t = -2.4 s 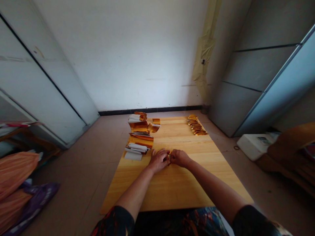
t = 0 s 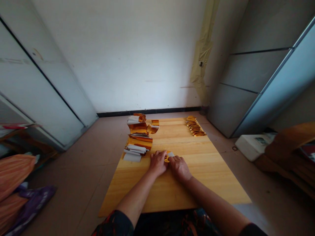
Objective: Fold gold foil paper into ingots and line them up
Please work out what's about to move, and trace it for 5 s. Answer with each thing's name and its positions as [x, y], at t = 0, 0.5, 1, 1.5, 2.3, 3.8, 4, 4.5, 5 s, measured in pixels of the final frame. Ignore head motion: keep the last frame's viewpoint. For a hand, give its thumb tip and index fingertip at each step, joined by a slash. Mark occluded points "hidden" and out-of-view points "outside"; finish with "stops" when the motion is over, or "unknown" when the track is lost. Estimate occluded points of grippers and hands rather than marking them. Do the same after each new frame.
left hand: [167, 162]/[168, 154] [167, 160]/[170, 159] [169, 157]/[168, 159] [164, 155]/[167, 151] [164, 155]/[167, 150] [165, 159]/[169, 156] [165, 159]/[168, 156] [165, 158]/[168, 154] [167, 155]/[168, 155]
right hand: [171, 163]/[169, 163] [177, 161]/[175, 160] [176, 162]/[174, 158] [178, 154]/[176, 156] [176, 152]/[177, 155] [180, 157]/[178, 154] [179, 156]/[178, 155] [178, 157]/[177, 157] [177, 158]/[177, 158]

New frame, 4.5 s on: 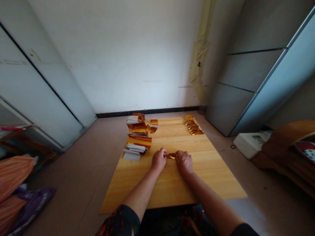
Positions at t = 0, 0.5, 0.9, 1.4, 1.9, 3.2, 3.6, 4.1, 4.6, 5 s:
left hand: [164, 157]/[166, 153] [166, 154]/[167, 154] [166, 155]/[168, 155] [170, 158]/[172, 158] [168, 158]/[171, 158] [166, 159]/[170, 159] [164, 160]/[168, 160] stops
right hand: [176, 155]/[176, 156] [175, 156]/[175, 157] [176, 157]/[176, 158] [177, 153]/[176, 154] [177, 153]/[176, 153] [176, 154]/[174, 155] [172, 158]/[173, 155] [170, 159]/[173, 154] [179, 153]/[176, 153] [171, 154]/[175, 150]

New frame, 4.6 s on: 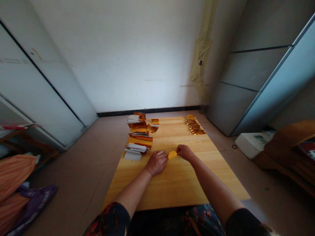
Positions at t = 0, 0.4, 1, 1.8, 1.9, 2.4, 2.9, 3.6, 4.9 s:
left hand: [164, 160]/[169, 160] [164, 161]/[169, 160] [164, 160]/[168, 161] [168, 160]/[168, 161] [168, 160]/[168, 160] [167, 158]/[168, 158] [168, 158]/[168, 159] [167, 154]/[167, 156] [168, 155]/[169, 148]
right hand: [180, 153]/[177, 153] [172, 154]/[176, 150] [170, 155]/[176, 150] [183, 152]/[180, 149] [181, 153]/[178, 150] [179, 156]/[177, 155] [178, 156]/[176, 154] [178, 153]/[176, 155] [177, 153]/[175, 153]

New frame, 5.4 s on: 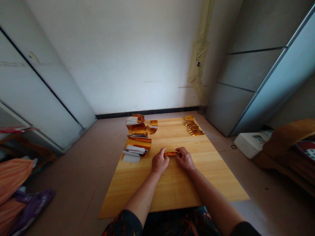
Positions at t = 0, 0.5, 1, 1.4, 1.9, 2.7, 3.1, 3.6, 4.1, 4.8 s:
gold foil paper ingot: [171, 154] [171, 154] [172, 154] [171, 154] [173, 154] [200, 136] stops
left hand: [165, 157]/[166, 148] [164, 157]/[165, 149] [164, 160]/[167, 151] [164, 160]/[167, 152] [164, 159]/[168, 153] [164, 161]/[167, 156] [163, 162]/[167, 158] [163, 162]/[167, 159] stops
right hand: [178, 155]/[175, 151] [179, 156]/[175, 152] [182, 157]/[177, 152] [180, 154]/[177, 154] [180, 154]/[178, 153] [206, 138]/[205, 137] [205, 138]/[204, 137] [205, 137]/[206, 137] [194, 140]/[196, 135] [193, 138]/[201, 131]

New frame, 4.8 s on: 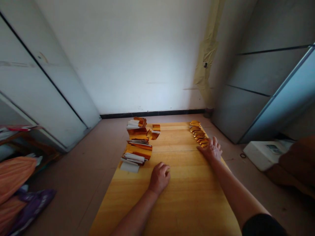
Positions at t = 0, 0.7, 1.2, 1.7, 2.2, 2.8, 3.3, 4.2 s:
gold foil sheet with white back: hidden [139, 148] [141, 148] [141, 148] [146, 146] [170, 165] [170, 168] [172, 158]
left hand: [166, 172]/[171, 170] [146, 159]/[146, 160] [145, 154]/[146, 157] [146, 153]/[144, 156] [152, 149]/[152, 152] [177, 180]/[178, 179] [177, 184]/[177, 178] [165, 156]/[168, 155]
right hand: [199, 146]/[208, 138] [173, 167]/[173, 164] [173, 165]/[172, 162] [173, 165]/[173, 162] [174, 165]/[173, 162] [185, 161]/[182, 162] [176, 166]/[173, 162] [178, 158]/[175, 154]

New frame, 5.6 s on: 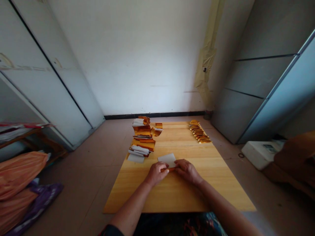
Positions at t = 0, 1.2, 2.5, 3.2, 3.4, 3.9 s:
left hand: [167, 170]/[168, 171] [160, 162]/[162, 158] [164, 162]/[165, 164] [163, 164]/[166, 163] [163, 167]/[166, 162] [162, 167]/[165, 162]
right hand: [177, 168]/[175, 168] [171, 156]/[172, 155] [169, 154]/[173, 153] [174, 161]/[174, 162] [178, 160]/[176, 161] [168, 165]/[170, 161]

